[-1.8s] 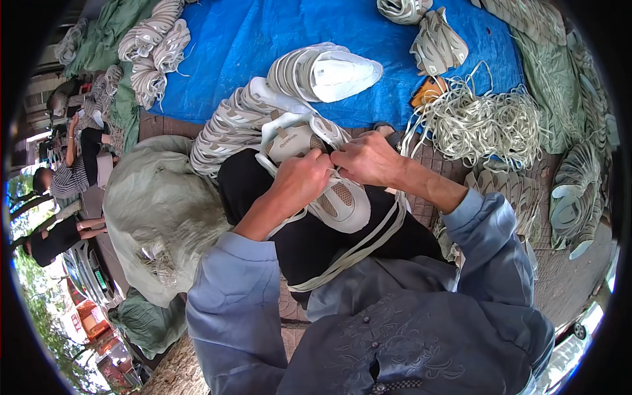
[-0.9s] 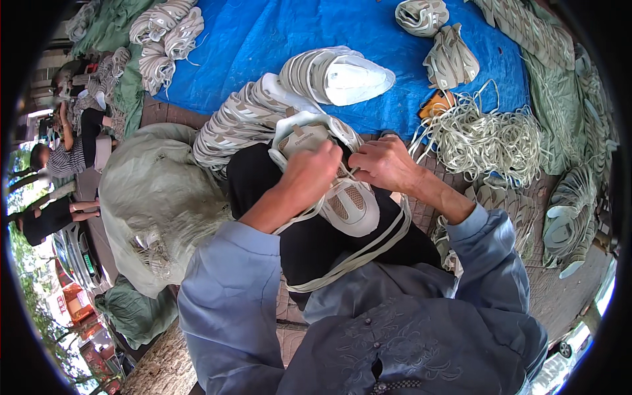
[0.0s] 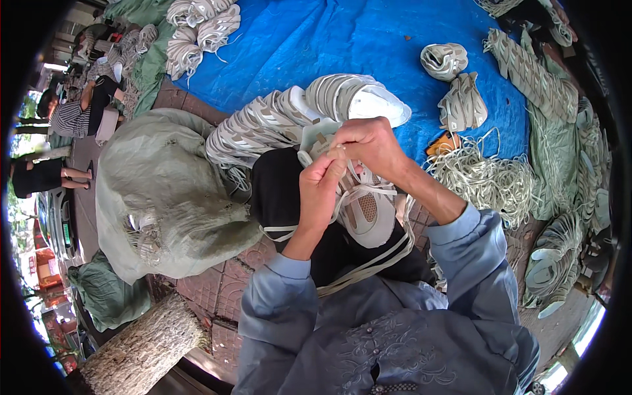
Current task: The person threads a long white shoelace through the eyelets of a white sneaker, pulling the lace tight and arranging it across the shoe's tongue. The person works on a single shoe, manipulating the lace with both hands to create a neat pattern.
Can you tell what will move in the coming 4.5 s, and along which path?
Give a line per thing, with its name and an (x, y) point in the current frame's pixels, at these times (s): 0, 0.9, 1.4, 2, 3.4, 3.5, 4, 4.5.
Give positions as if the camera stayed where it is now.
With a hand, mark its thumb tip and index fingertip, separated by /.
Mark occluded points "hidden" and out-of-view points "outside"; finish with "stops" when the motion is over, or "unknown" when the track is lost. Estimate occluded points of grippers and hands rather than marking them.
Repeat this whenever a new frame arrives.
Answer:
long white shoelace: (348, 188) (255, 141) (347, 182) (340, 191) (347, 152) (348, 152) (349, 151) (329, 112)
left hand: (344, 159)/(353, 158) (86, 29)/(100, 20) (358, 203)/(358, 192) (298, 215)/(302, 212) (339, 220)/(339, 212) (338, 220)/(338, 212) (321, 199)/(324, 201) (335, 197)/(332, 196)
right hand: (335, 153)/(336, 152) (317, 181)/(307, 177) (309, 156)/(311, 163) (310, 132)/(310, 139) (316, 51)/(312, 61) (314, 53)/(312, 63) (322, 37)/(316, 50) outside

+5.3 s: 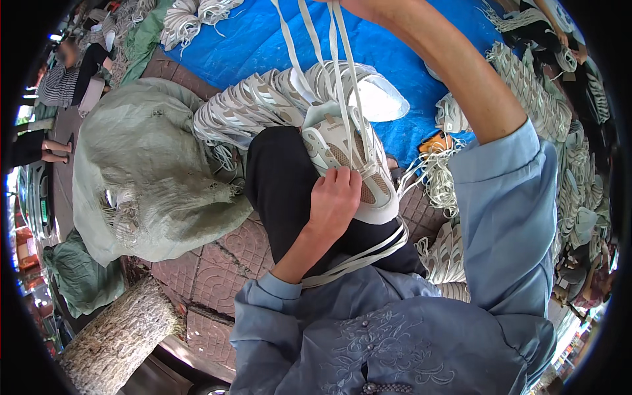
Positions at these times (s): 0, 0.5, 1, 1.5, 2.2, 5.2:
white and beige sneaker upper: (353, 164) (349, 166) (343, 167) (340, 171) (349, 168) (346, 164)
long white shoelace: (351, 104) (355, 158) (354, 161) (354, 162) (337, 113) (361, 199)
left hand: (349, 187)/(352, 179) (348, 171)/(350, 167) (344, 181)/(347, 171) (338, 173)/(341, 174) (343, 183)/(344, 183) (51, 257)/(51, 251)
right hand: outside (326, 106)/(327, 115) (328, 104)/(328, 113) (328, 100)/(327, 110) outside (585, 99)/(581, 91)

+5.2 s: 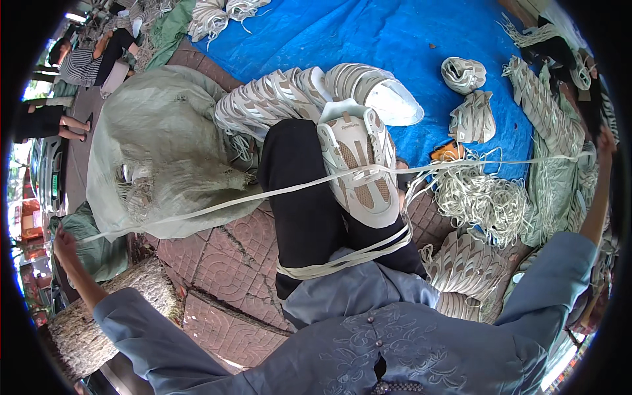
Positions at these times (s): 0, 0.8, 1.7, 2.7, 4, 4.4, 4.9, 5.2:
white and beige sneaker upper: (358, 165) (360, 165) (354, 165) (352, 166) (346, 173) stops
long white shoelace: (359, 172) (329, 177) (345, 167) (339, 182) (343, 190) (340, 193) (354, 188) (356, 188)
left hand: (58, 223)/(60, 217) (315, 209)/(326, 197) (321, 170)/(323, 164) (338, 183)/(340, 170) (330, 184)/(329, 186) (337, 160)/(333, 160) (357, 163)/(356, 166) (359, 169)/(358, 168)
right hand: (595, 113)/(591, 105) (369, 168)/(366, 163) (362, 158)/(359, 152) (348, 176)/(356, 181) (367, 179)/(366, 173) (352, 196)/(354, 192) (379, 179)/(382, 178) (374, 183)/(378, 181)

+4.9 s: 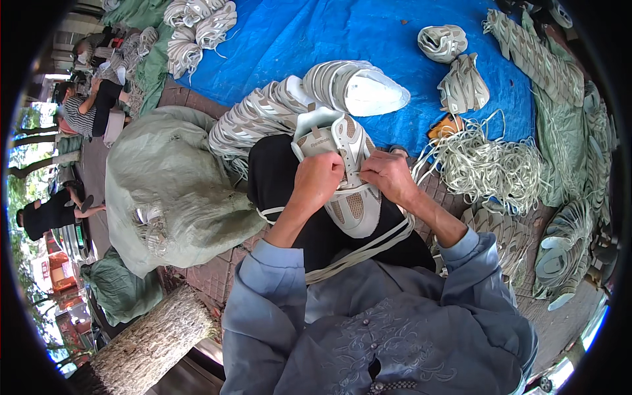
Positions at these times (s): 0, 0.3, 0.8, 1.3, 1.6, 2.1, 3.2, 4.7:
long white shoelace: (341, 191) (344, 190) (349, 188) (351, 185) (349, 185) (312, 191) (341, 176) (347, 171)
left hand: (339, 166)/(339, 168) (342, 171)/(342, 170) (349, 170)/(348, 169) (349, 167)/(351, 167) (338, 168)/(336, 168) (261, 144)/(259, 138) (211, 182)/(204, 174) (314, 172)/(311, 173)
right hand: (364, 176)/(368, 174) (361, 181)/(364, 178) (361, 177)/(367, 175) (365, 175)/(366, 169) (362, 174)/(364, 166) (324, 174)/(326, 174) (450, 79)/(453, 74) (386, 137)/(386, 135)

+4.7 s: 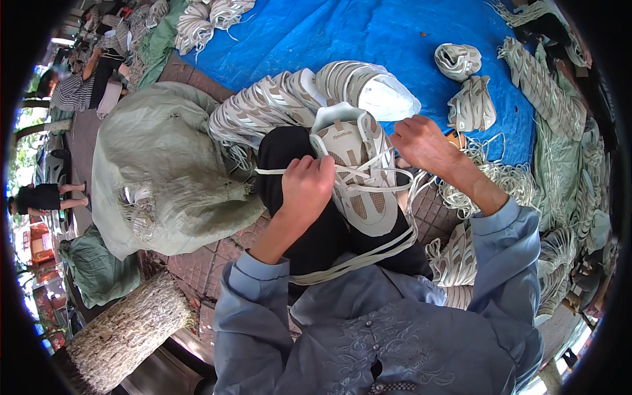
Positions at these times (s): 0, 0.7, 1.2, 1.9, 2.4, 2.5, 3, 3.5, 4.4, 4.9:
long white shoelace: (361, 174) (363, 173) (361, 176) (353, 176) (359, 175) (359, 175) (352, 176) (351, 175) (347, 175) (361, 172)
left hand: (327, 170)/(326, 171) (333, 180)/(331, 175) (339, 170)/(338, 167) (341, 163)/(338, 162) (343, 163)/(340, 164) (341, 163)/(339, 164) (254, 174)/(259, 169) (217, 173)/(219, 164) (77, 233)/(77, 227) (91, 225)/(93, 220)
right hand: (403, 146)/(405, 143) (424, 110)/(425, 109) (390, 186)/(389, 184) (372, 187)/(373, 182) (396, 180)/(395, 171) (400, 191)/(405, 183) (394, 184)/(392, 179) (391, 153)/(387, 147) (572, 88)/(567, 83) unknown

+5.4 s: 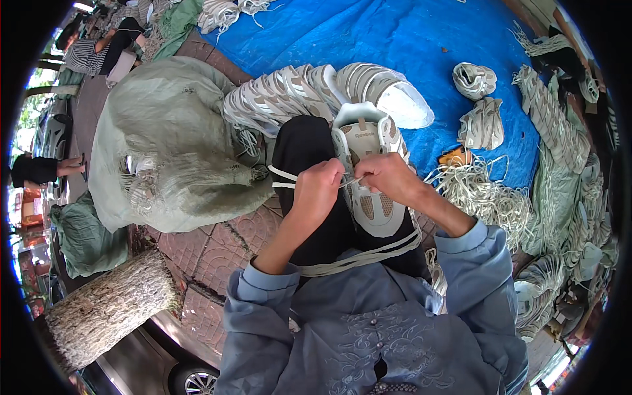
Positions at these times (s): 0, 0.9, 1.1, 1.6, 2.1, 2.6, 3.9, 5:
white and beige sneaker upper: (370, 170) (363, 171) (359, 170) (351, 170) (352, 172) (351, 175) (365, 173) (365, 172)
long white shoelace: (349, 183) (355, 183) (356, 180) (356, 186) (369, 183) (369, 184) (370, 166) (372, 164)
left hand: (339, 172)/(341, 169) (346, 185)/(346, 179) (340, 179)/(338, 174) (342, 174)/(344, 174) (371, 159)/(371, 162) (376, 161)/(375, 162) (130, 162)/(134, 157) (344, 172)/(346, 163)
right hand: (365, 180)/(359, 178) (362, 187)/(363, 188) (362, 187)/(363, 188) (367, 189)/(363, 185) (388, 171)/(392, 169) (392, 171)/(393, 167) (545, 128)/(540, 129) (410, 145)/(409, 143)

